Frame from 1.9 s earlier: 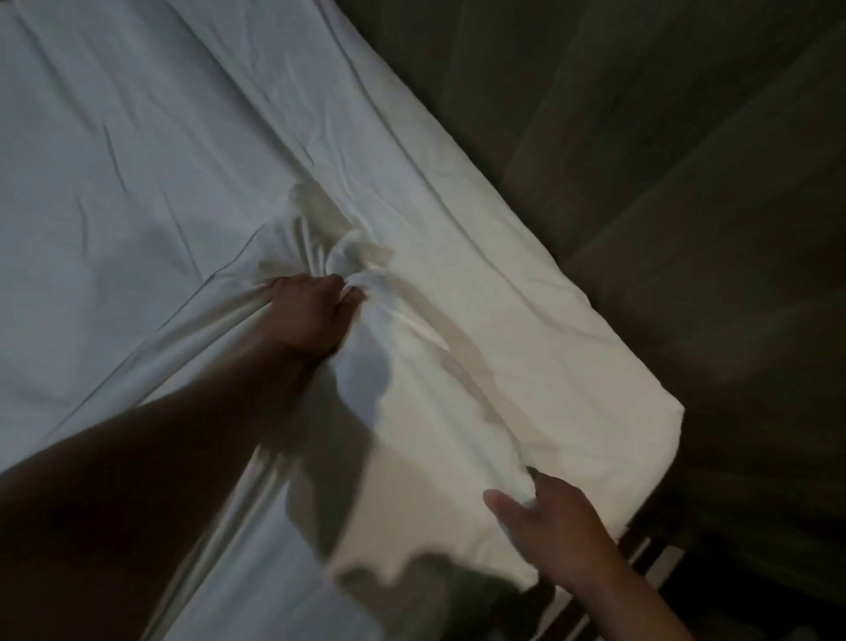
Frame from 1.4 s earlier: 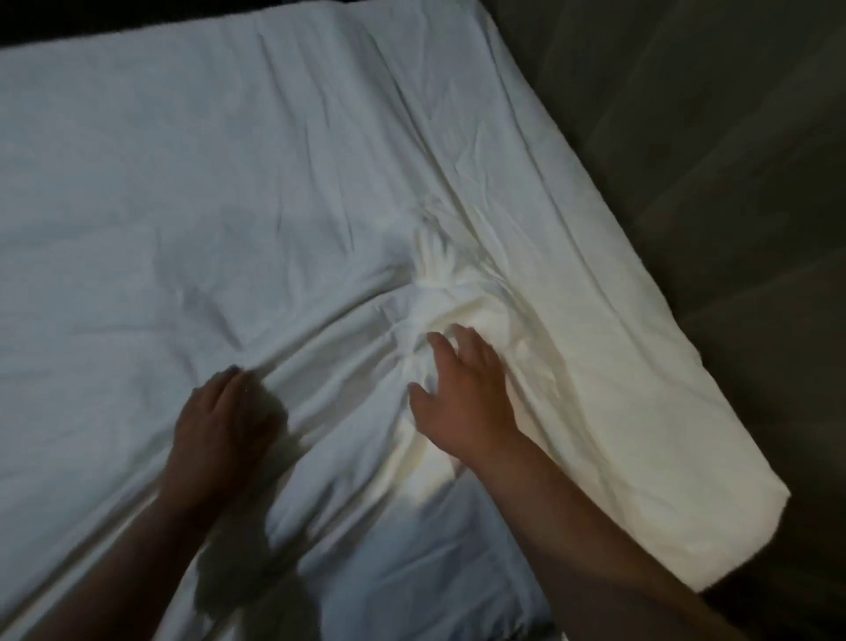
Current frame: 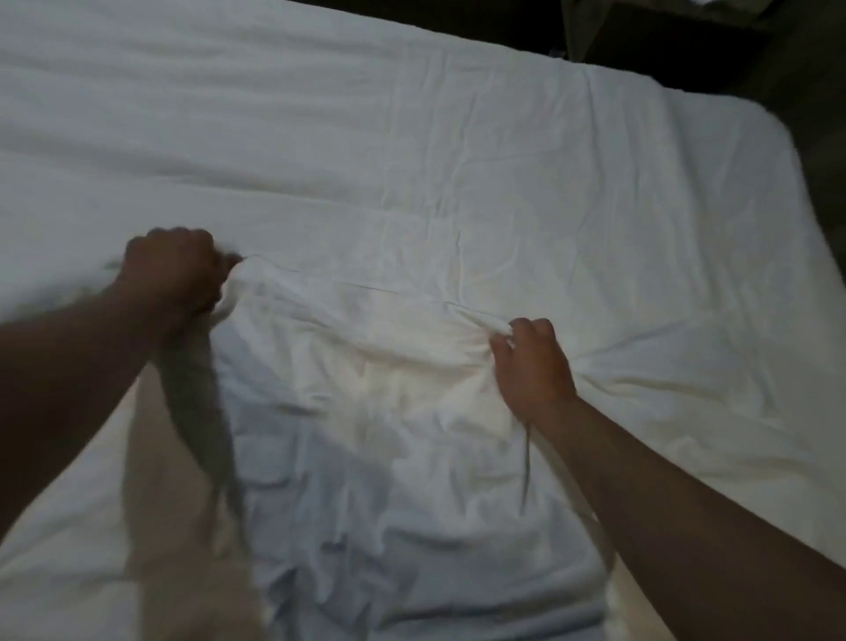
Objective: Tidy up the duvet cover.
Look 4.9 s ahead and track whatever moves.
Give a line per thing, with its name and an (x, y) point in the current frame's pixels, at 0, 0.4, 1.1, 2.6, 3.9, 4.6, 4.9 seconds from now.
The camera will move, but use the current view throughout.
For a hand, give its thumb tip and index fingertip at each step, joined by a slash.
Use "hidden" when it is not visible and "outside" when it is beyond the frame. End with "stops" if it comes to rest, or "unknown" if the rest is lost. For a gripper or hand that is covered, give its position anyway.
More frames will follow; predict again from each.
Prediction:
white duvet in cover: (377, 344) (491, 345) (542, 329) (653, 397) outside outside outside
left hand: (231, 253)/(194, 266) (490, 367)/(454, 321) (473, 272)/(434, 260) (632, 419)/(588, 361) outside outside outside
right hand: (496, 337)/(509, 333) (621, 364)/(631, 315) (644, 322)/(675, 296) (728, 476)/(743, 432) (62, 485)/(86, 400) outside outside

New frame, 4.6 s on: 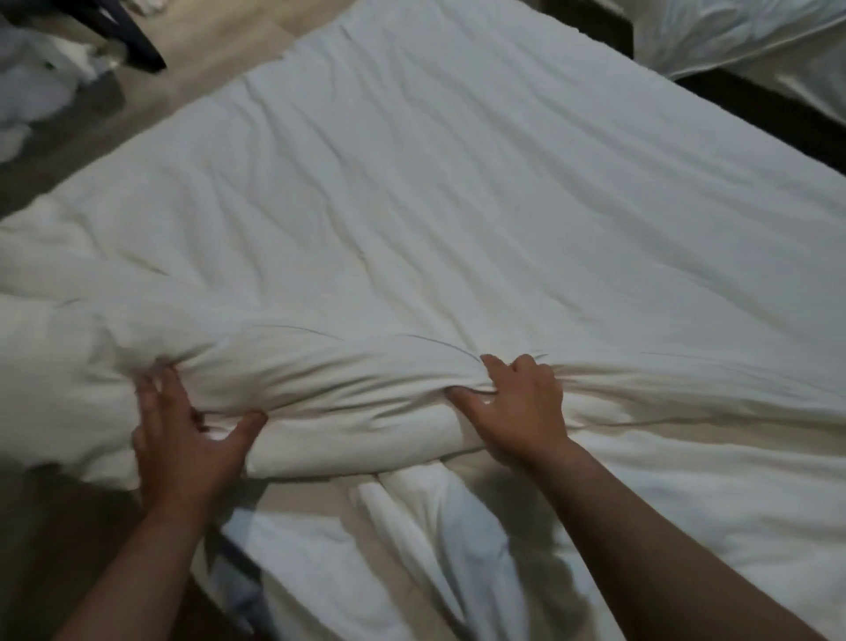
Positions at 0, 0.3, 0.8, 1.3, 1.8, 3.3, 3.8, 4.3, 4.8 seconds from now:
white duvet in cover: (410, 330) (389, 332) (287, 269) (134, 196) (181, 168) (285, 147) (333, 133) (284, 50) (329, 47)
left hand: (260, 411)/(168, 363) (263, 417)/(218, 356) (33, 380)/outside outside outside (206, 97)/(251, 106) (240, 133)/(264, 143) (249, 32)/(247, 37) (277, 34)/(279, 27)
right hand: (451, 387)/(484, 360) (416, 398)/(447, 359) (159, 371)/(208, 311) (90, 247)/(105, 261) (216, 92)/(231, 106) (166, 112)/(205, 159) (181, 108)/(223, 158) (156, 97)/(185, 119) (196, 59)/(223, 84)

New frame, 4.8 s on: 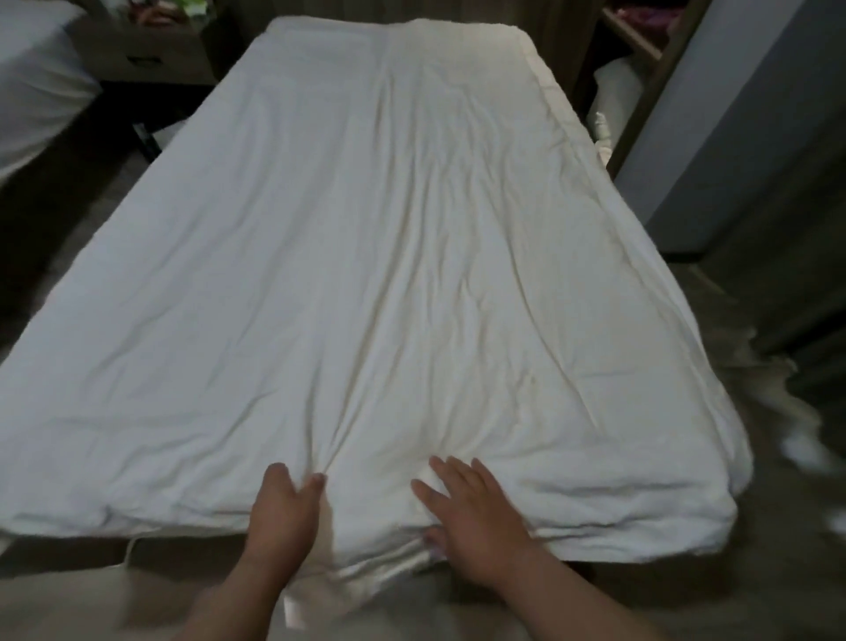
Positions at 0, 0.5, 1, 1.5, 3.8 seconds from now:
white duvet in cover: (377, 278) (401, 291) (452, 320) (447, 326) (509, 217)
left hand: (316, 473)/(297, 490) (312, 484)/(275, 481) (348, 483)/(291, 483) (323, 526)/(283, 525) (576, 312)/(532, 317)
right hand: (427, 555)/(419, 510) (578, 506)/(583, 466) (669, 450)/(720, 453) (692, 523)/(703, 522) (690, 331)/(675, 323)

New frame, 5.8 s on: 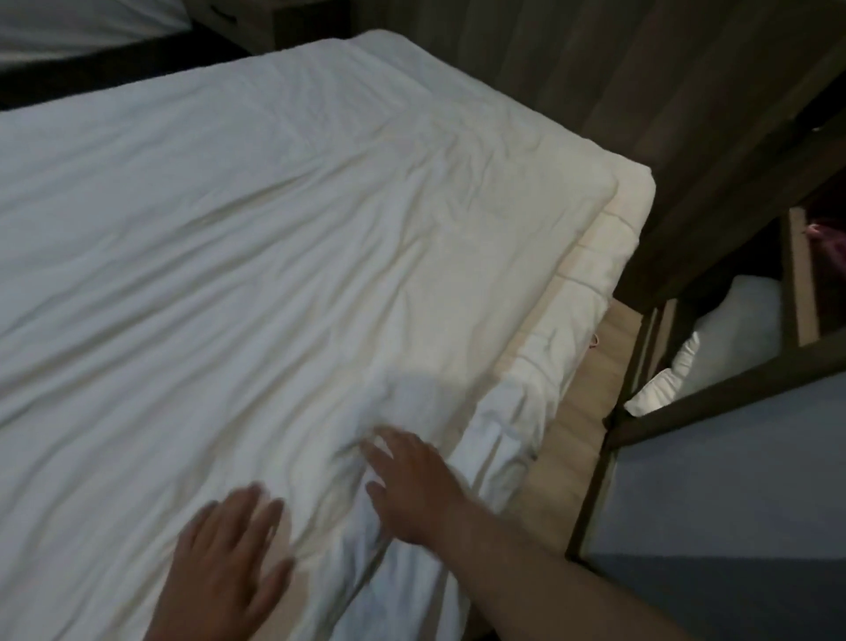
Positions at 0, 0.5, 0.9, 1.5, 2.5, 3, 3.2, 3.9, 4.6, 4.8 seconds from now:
white duvet in cover: (278, 304) (418, 231) (481, 201) (486, 173) (461, 135) (467, 151) (453, 151) (401, 155) (349, 192) outside
left hand: (292, 548)/(276, 503) (460, 306)/(415, 272) (484, 247)/(459, 224) (482, 214)/(460, 194) (474, 114)/(438, 95) (453, 118)/(439, 111) (463, 110)/(442, 95) (386, 153)/(348, 148) (440, 220)/(418, 225) (451, 250)/(442, 268)
right hand: (367, 489)/(363, 463) (470, 302)/(468, 283) (546, 225)/(548, 212) (561, 185)/(571, 174) (520, 141)/(523, 152) (510, 150)/(516, 157) (510, 155)/(516, 159) (432, 138)/(429, 121) (448, 163)/(449, 161) (465, 189)/(446, 190)

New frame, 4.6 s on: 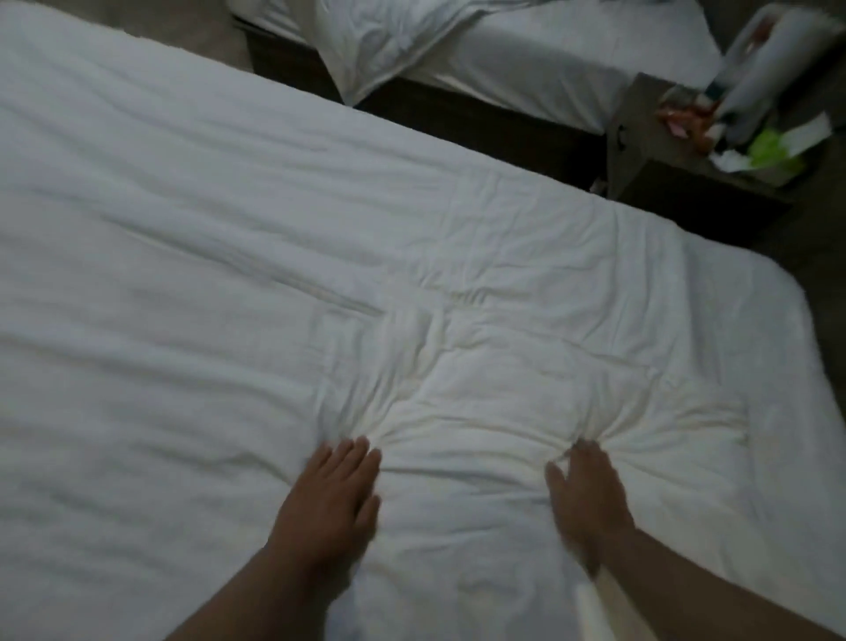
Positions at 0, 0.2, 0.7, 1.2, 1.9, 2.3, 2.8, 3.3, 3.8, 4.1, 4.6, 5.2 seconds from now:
white duvet in cover: (370, 357) (128, 191) stops
left hand: (369, 509)/(369, 474) (218, 567)/(225, 557) unknown
right hand: (553, 472)/(577, 470) (435, 536)/(442, 495) outside unknown

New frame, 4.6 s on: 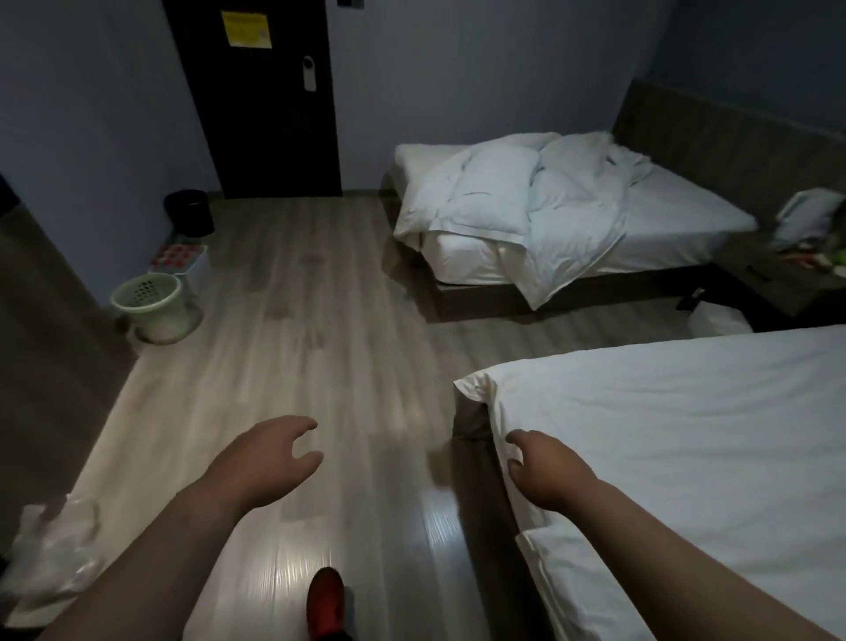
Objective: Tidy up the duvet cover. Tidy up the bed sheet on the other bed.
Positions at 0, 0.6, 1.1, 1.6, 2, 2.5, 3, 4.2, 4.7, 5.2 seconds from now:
white duvet in cover: (694, 469) (694, 469) (694, 469) (694, 469) (694, 469) (694, 469) (694, 469) (625, 481) (624, 447) (604, 414)
left hand: (320, 449)/(316, 415) (359, 285)/(364, 272) (407, 230)/(415, 223) (468, 215)/(483, 214) (504, 219)/(521, 224) (545, 248)/(563, 259) (554, 262)/(568, 281) (525, 375)/(548, 391) (530, 364)/(549, 378) (484, 322)/(505, 333)
right hand: (511, 457)/(506, 439) (484, 333)/(493, 329) (492, 285)/(501, 285) (530, 278)/(543, 284) (521, 284)/(534, 295) (534, 305)/(545, 321) (510, 288)/(511, 303) (491, 366)/(478, 386) (479, 343)/(482, 351) (489, 323)/(492, 330)

